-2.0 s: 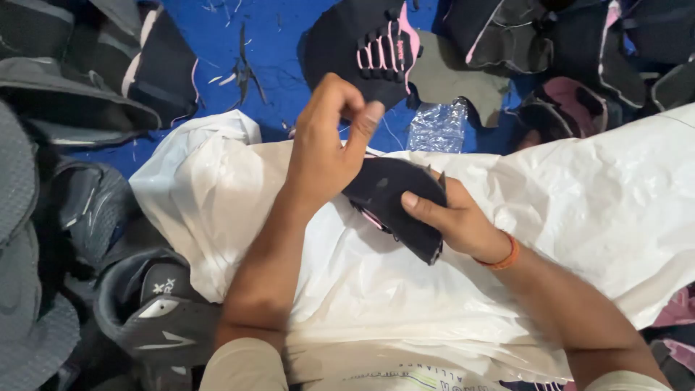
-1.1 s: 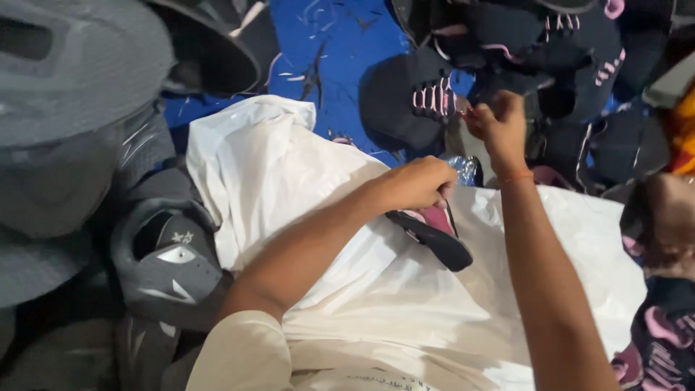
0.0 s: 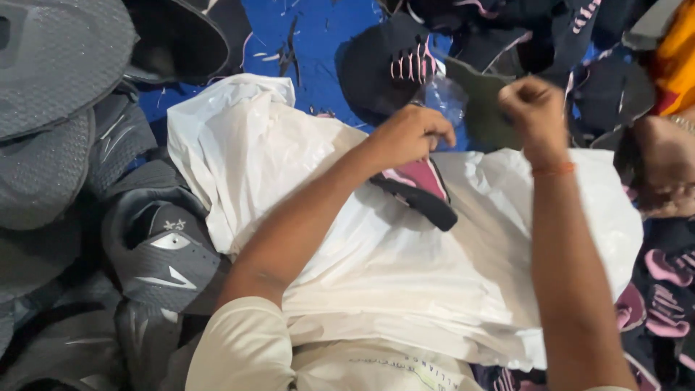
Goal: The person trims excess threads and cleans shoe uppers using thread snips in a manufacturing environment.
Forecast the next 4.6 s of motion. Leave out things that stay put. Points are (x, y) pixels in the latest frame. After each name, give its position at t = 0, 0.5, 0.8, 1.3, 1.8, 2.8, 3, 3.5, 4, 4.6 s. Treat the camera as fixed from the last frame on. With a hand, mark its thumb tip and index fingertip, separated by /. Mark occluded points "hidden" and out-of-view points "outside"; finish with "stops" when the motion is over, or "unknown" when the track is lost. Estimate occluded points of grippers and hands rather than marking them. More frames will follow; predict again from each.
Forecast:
navy shoe upper with pink laces and lining: (418, 190) (456, 157) (458, 195) (454, 208) (444, 206) (425, 209) (420, 212) (417, 215) (433, 200) (410, 209)
green and grey fabric piece: (486, 106) (678, 246) (483, 159) (461, 166) (463, 161) (418, 164) (433, 163) (438, 172) (446, 150) (422, 165)
left hand: (432, 141)/(454, 139) (450, 150)/(430, 150) (461, 168)/(466, 153) (451, 203)/(467, 184) (449, 186)/(451, 169) (453, 196)/(443, 154) (445, 202)/(441, 186) (426, 207)/(430, 198) (428, 222)/(439, 199) (428, 200)/(428, 182)
right hand: (504, 92)/(507, 95) outside/(688, 188) (494, 137)/(523, 160) (475, 129)/(487, 160) (490, 122)/(482, 141) (425, 135)/(444, 148) (432, 128)/(442, 146) (443, 136)/(441, 147) (466, 126)/(464, 136) (421, 133)/(432, 151)

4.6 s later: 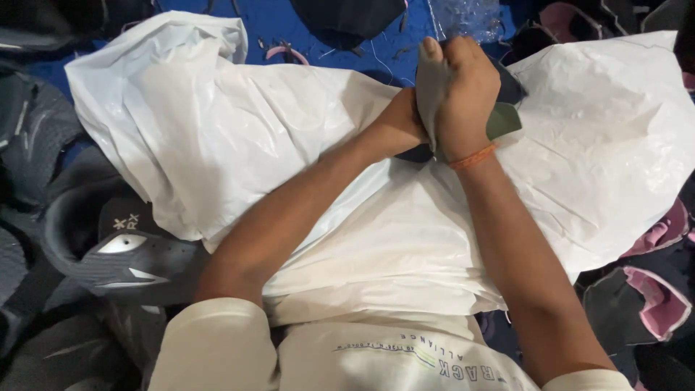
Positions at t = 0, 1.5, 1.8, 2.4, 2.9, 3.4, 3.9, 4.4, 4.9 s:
navy shoe upper with pink laces and lining: (421, 147) (502, 132) (509, 126) (465, 107) (455, 96) (518, 89) (453, 83) (441, 50) (431, 80)
green and grey fabric piece: (434, 92) (413, 119) (428, 94) (552, 67) (521, 107) (436, 140) (471, 106) (487, 49) (455, 40)
left hand: (443, 134)/(445, 111) (443, 140)/(445, 106) (430, 141)/(432, 134) (461, 123)/(463, 86) (442, 74)/(439, 74) (431, 77)/(448, 90) (457, 91)/(444, 49) (416, 52)/(400, 28) (448, 123)/(467, 91)
right hand: (434, 44)/(449, 69) (435, 65)/(453, 85) (464, 32)/(466, 64) (640, 10)/(627, 30) (589, 68)/(565, 84) (440, 47)/(454, 65) (496, 32)/(493, 32) outside/(519, 28) outside/(470, 1)

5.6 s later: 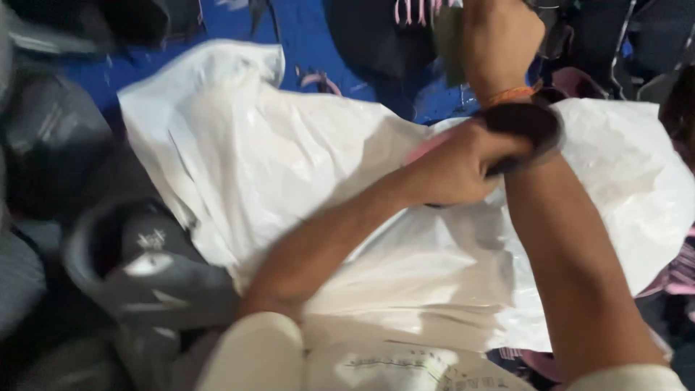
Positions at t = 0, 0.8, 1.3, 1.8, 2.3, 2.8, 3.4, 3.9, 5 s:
navy shoe upper with pink laces and lining: (505, 139) (489, 155) (429, 169) (470, 123) (465, 124) (479, 128) (469, 137) (475, 153) (469, 170)
green and grey fabric piece: (451, 43) (525, 29) (486, 111) (625, 101) (480, 189) (503, 180) (500, 188) (415, 228) (415, 228)
left hand: (487, 164)/(504, 138) (453, 137)/(459, 101) (463, 136)/(459, 97) (466, 134)/(474, 86) (484, 152)/(495, 107) (494, 165)/(511, 111) (480, 162)/(493, 122) (466, 126)/(477, 116) (463, 118)/(485, 109)
right hand: (492, 4)/(496, 16) outside (457, 30)/(474, 55) (667, 95)/(651, 109) (451, 161)/(491, 122) (474, 140)/(527, 74) (490, 124)/(511, 92) (498, 128)/(489, 123) (498, 125)/(488, 124)

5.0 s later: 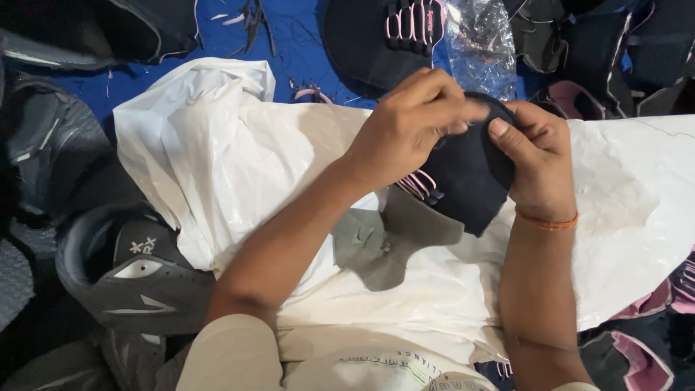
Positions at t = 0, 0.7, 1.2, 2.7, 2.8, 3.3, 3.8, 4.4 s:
navy shoe upper with pink laces and lining: (465, 172) (467, 177) (461, 171) (466, 199) (468, 199) (476, 179) (473, 178) (456, 195)
left hand: (455, 120)/(475, 111) (441, 123)/(449, 114) (459, 112)/(472, 101) (472, 127)/(453, 128) (471, 126)/(455, 130) (473, 134)/(482, 117) (467, 137)/(473, 129) (454, 118)/(446, 116)
right hand: (495, 124)/(486, 123) (484, 127)/(477, 119) (491, 123)/(486, 119) (491, 129)/(483, 130) (492, 130)/(483, 130) (508, 123)/(499, 117) (495, 128)/(488, 123) (481, 128)/(472, 120)

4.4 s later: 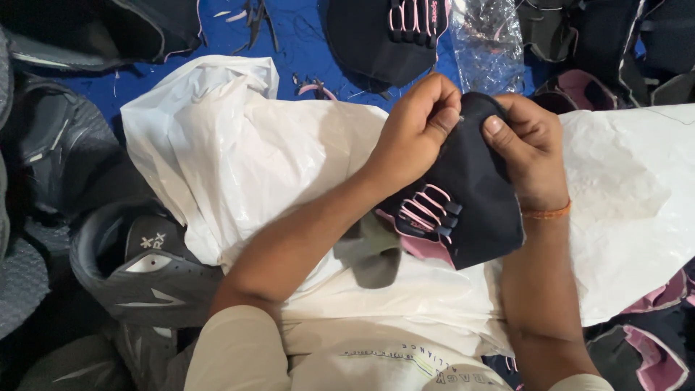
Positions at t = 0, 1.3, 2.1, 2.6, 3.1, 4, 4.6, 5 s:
navy shoe upper with pink laces and lining: (462, 190) (455, 171) (454, 160) (469, 156) (465, 163) (467, 168) (463, 168) (468, 164)
left hand: (458, 112)/(449, 110) (425, 66)/(415, 64) (456, 95)/(454, 47) (460, 114)/(461, 108) (461, 119)/(454, 118) (465, 117)/(458, 116) (465, 117)/(458, 114) (470, 113)/(463, 108)
right hand: (487, 121)/(478, 113) (511, 130)/(500, 123) (501, 127)/(491, 117) (463, 130)/(484, 98) (468, 140)/(473, 117) (468, 142)/(480, 121) (474, 143)/(473, 125) (469, 134)/(476, 124)

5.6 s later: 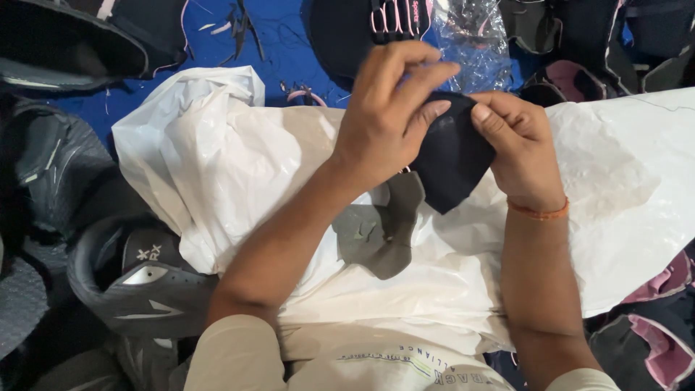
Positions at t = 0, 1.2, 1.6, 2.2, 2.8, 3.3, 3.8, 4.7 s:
navy shoe upper with pink laces and lining: (451, 152) (452, 145) (459, 117) (462, 134) (453, 96) (458, 93) (474, 75) (489, 89)
left hand: (447, 105)/(449, 77) (447, 119)/(438, 105) (439, 100)/(429, 92) (428, 64)/(398, 16) (405, 47)/(392, 70) (399, 38)/(386, 43) (452, 145)/(466, 135) (431, 116)/(444, 112)
right hand: (475, 113)/(458, 108) (473, 109)/(465, 87) (513, 90)/(498, 78) (538, 80)/(518, 77) (495, 127)/(485, 88) (503, 114)/(493, 84) (503, 104)/(499, 77) (537, 100)/(530, 76)

